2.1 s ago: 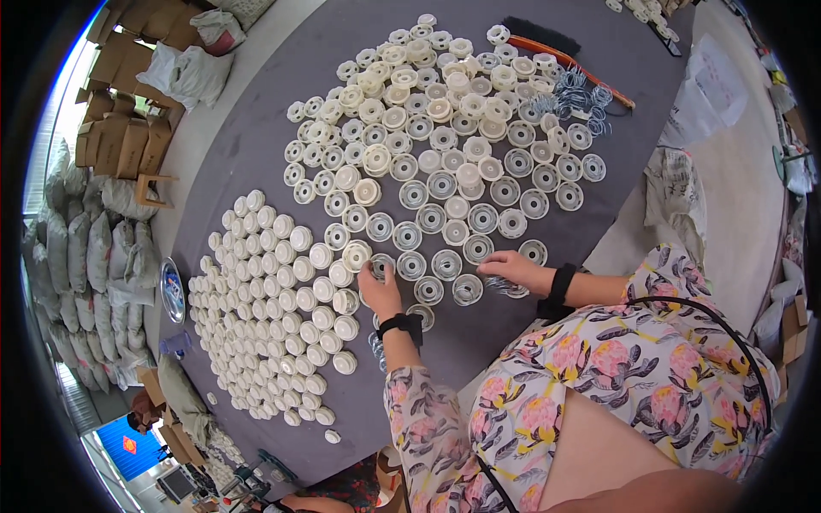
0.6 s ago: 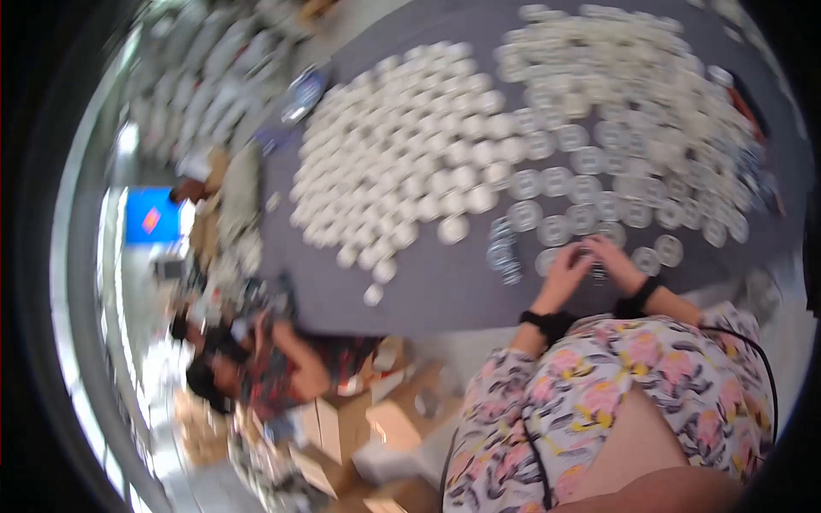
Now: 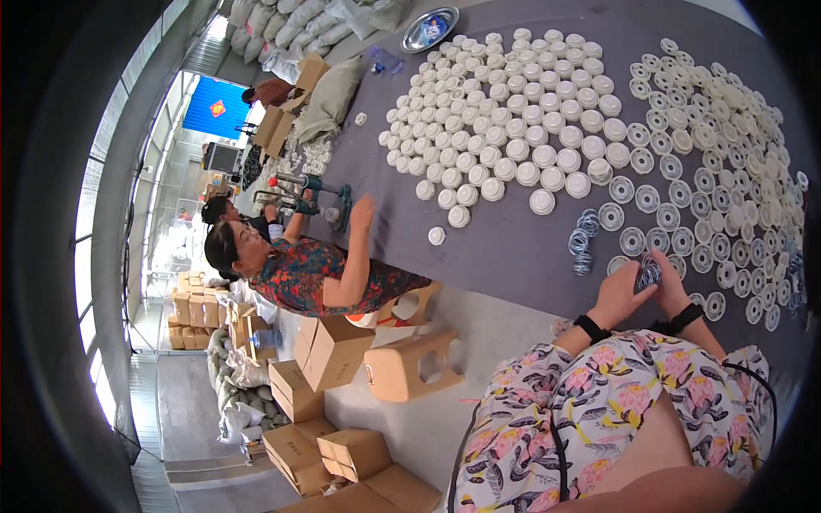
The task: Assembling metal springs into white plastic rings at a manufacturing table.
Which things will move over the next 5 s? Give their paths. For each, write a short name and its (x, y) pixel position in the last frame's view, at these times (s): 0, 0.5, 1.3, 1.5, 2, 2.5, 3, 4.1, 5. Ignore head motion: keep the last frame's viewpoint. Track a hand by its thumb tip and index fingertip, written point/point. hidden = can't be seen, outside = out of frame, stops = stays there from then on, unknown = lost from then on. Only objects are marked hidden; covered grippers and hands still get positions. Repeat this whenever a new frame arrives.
small bunch of metal springs: (648, 272) (664, 270) (665, 251) (663, 264) (661, 242) (657, 257) (667, 243) (657, 271) (639, 288)
left hand: (653, 287)/(638, 270) (669, 285)/(653, 273) (664, 256)/(657, 260) (668, 276)/(655, 264) (655, 263)/(650, 270) (657, 282)/(641, 280) (648, 266)/(647, 274) (619, 278)/(603, 264) (582, 286)/(571, 275)
right hand: (656, 249)/(646, 254) (675, 242)/(667, 245) (673, 223)/(669, 216) (670, 233)/(666, 230) (661, 226)/(665, 219) (653, 246)/(657, 238) (658, 232)/(669, 218) (644, 280)/(655, 263) unknown

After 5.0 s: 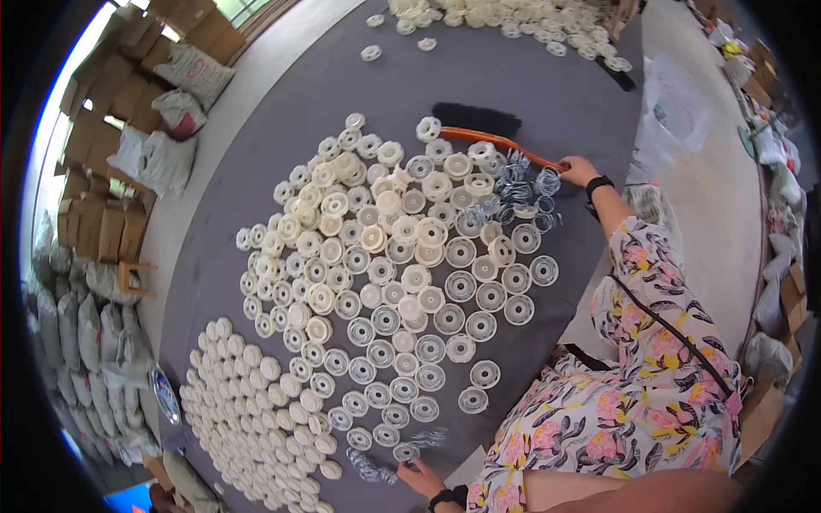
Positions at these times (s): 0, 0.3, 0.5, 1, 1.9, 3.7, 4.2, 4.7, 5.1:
orange hand brush with black bristles: (495, 136) (503, 125) (487, 93) (264, 306) (251, 396) (214, 344) (224, 368) (213, 329) (216, 338)
pile of capped white plastic rings: (257, 417) (257, 417) (257, 417) (257, 417) (268, 429) (269, 458) (254, 445) (231, 444) (231, 444)
left hand: (415, 459)/(404, 462) (414, 450)/(397, 455) (401, 461)/(387, 465) (359, 486)/(344, 489) (339, 490)/(320, 502) outside outside (265, 472)/(255, 469) (215, 387)/(210, 381)
right hand: (559, 166)/(559, 160) (574, 153)/(576, 145) (556, 133)/(561, 132) (346, 320)/(352, 312) (318, 410)/(317, 403) (260, 351)/(265, 347) (277, 370)/(277, 367) (260, 342)/(261, 335) (264, 353)/(266, 347)

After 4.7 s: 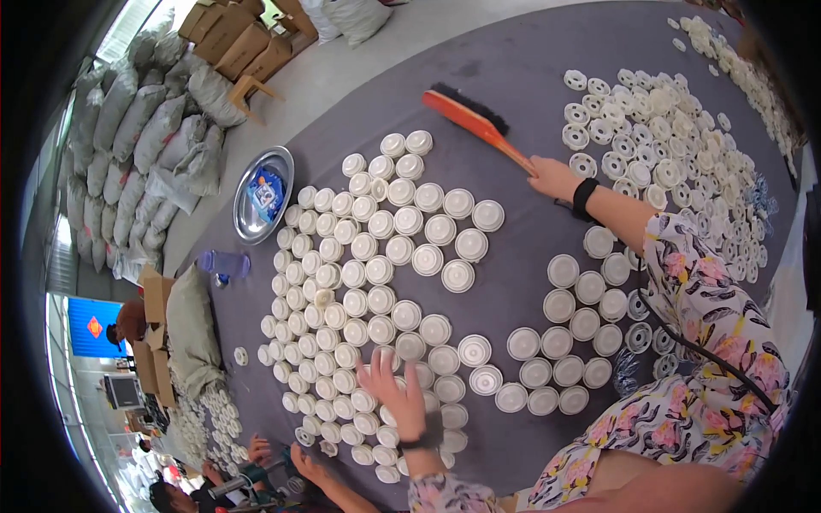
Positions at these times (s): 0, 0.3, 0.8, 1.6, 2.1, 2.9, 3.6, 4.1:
orange hand brush with black bristles: (477, 124) (470, 138) (462, 136) (465, 132) (438, 125) (447, 207) (405, 143) (370, 173)
handful of white plastic ring parts: hidden hidden (305, 283) (355, 277) (449, 374) (486, 412) (489, 414) (495, 400)
pile of capped white plastic rings: (372, 308) (372, 308) (372, 308) (372, 308) (372, 308) (373, 355) (357, 348) (352, 332)
left hand: (409, 369)/(389, 357) (382, 206)/(376, 194) (289, 276)/(295, 279) (349, 267)/(350, 270) (430, 377)/(430, 379) (473, 409)/(473, 411) (480, 413)/(478, 414) (484, 401)/(474, 401)
right hand: (531, 180)/(535, 173) (528, 195)/(530, 190) (522, 188)/(528, 188) (520, 185)/(525, 183) (464, 174)/(479, 180) (522, 233)/(535, 223) (457, 168)/(469, 163) (447, 174)/(442, 167)

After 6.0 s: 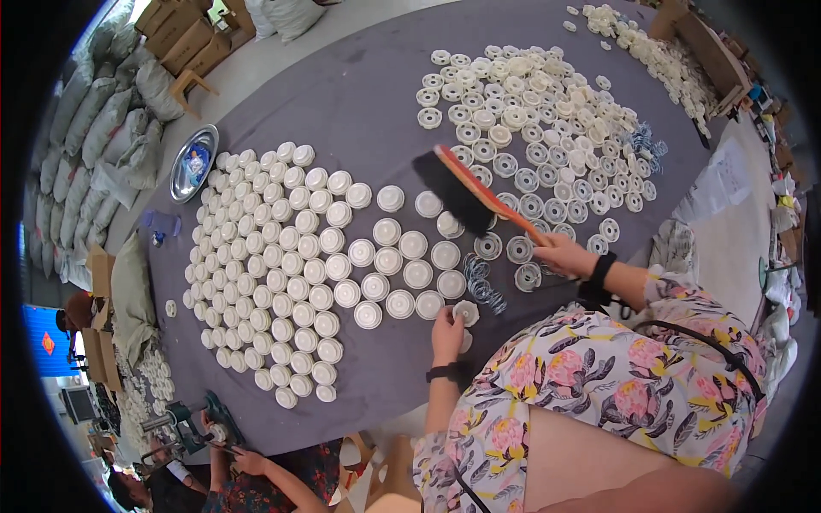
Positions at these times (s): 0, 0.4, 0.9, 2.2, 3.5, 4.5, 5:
orange hand brush with black bristles: (475, 192) (471, 216) (433, 210) (448, 213) (413, 230) (428, 186) (389, 180)
handful of white plastic ring parts: (464, 319) (455, 315) (448, 325) (424, 312) (399, 347) (433, 314) (396, 361)
left hand: (460, 313)/(453, 308) (451, 311)/(437, 300) (441, 318)/(437, 307) (419, 307)/(411, 291) (392, 342)/(382, 333) (429, 312)/(417, 294) (389, 360)/(374, 348)
right hand: (528, 256)/(534, 254) (541, 262)/(546, 263) (509, 254)/(514, 254) (514, 263)/(522, 264) (472, 276)/(484, 283) (487, 237)/(499, 249) (443, 219)/(459, 230)

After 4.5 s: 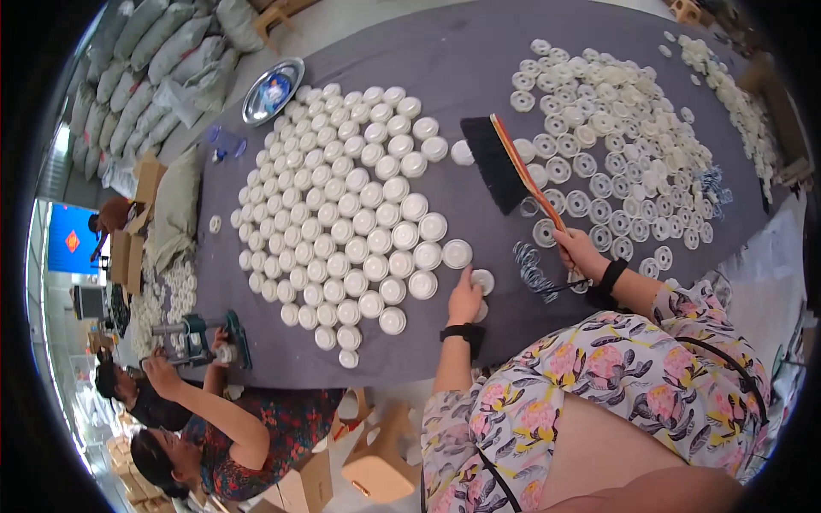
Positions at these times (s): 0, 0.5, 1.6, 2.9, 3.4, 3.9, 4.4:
orange hand brush with black bristles: (511, 164) (474, 148) (443, 64) (424, 89) stops
handful of white plastic ring parts: (481, 290) (432, 325) (369, 374) (545, 299) (608, 277) (644, 269) (632, 271)
capped white plastic ring: (535, 177) (535, 177) (535, 177) (535, 177) (535, 177) (535, 177) (484, 194)
left hand: (478, 286)/(471, 266) (425, 322)/(415, 307) (360, 373)/(348, 372) (539, 275)/(539, 265) (579, 259)/(567, 247) (526, 195)/(507, 175) (479, 206)/(458, 185)
right hand: (555, 229)/(564, 244) (519, 199)/(531, 215) (481, 91)/(487, 87) (541, 264)/(521, 291) (607, 252)/(592, 269) (644, 248)/(633, 267) (636, 250)/(620, 269)

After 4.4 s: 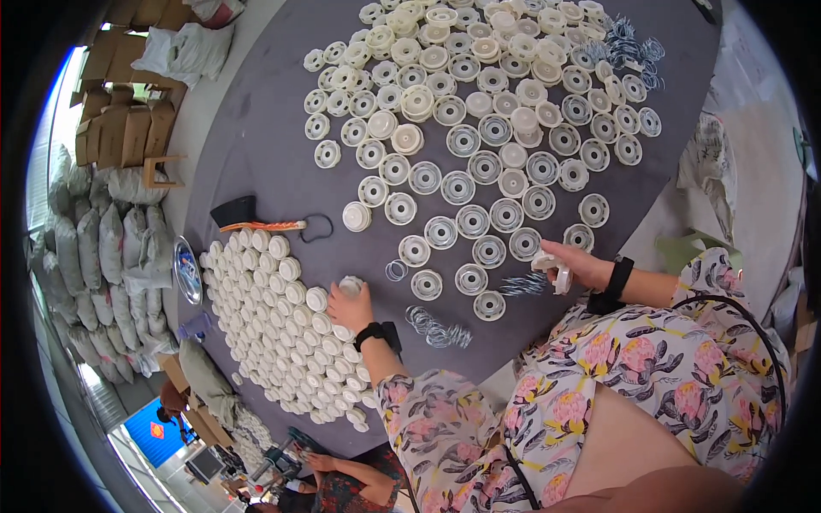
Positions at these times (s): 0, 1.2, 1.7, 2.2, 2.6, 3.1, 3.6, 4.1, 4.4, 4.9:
long bunch of metal springs: (437, 330) (437, 330) (437, 330) (437, 330) (437, 330) (437, 330) (437, 330) (440, 378) (432, 377) (428, 392)
handful of white plastic ring parts: (552, 268) (523, 268) (495, 266) (468, 276) (475, 286) (454, 333) (420, 328) (409, 324) stops
single metal spring: (395, 271) hidden hidden hidden (409, 315) hidden hidden hidden hidden hidden
left hand: (363, 287)/(332, 286) (408, 219)/(390, 197) (425, 291)/(402, 274) (463, 287)/(447, 258) (418, 312)/(414, 306) (412, 337)/(403, 331) (443, 366)/(439, 359) (446, 374)/(437, 366) (428, 378)/(421, 368) (409, 370)/(400, 366)
right hand: (544, 241)/(536, 269) (518, 242)/(509, 265) (484, 241)/(479, 261) (458, 246)/(451, 274) (465, 262)/(460, 277) (435, 331)/(432, 322) (411, 329)/(414, 319) (462, 362)/(424, 355) (465, 359)/(427, 353) (420, 374)/(414, 362)

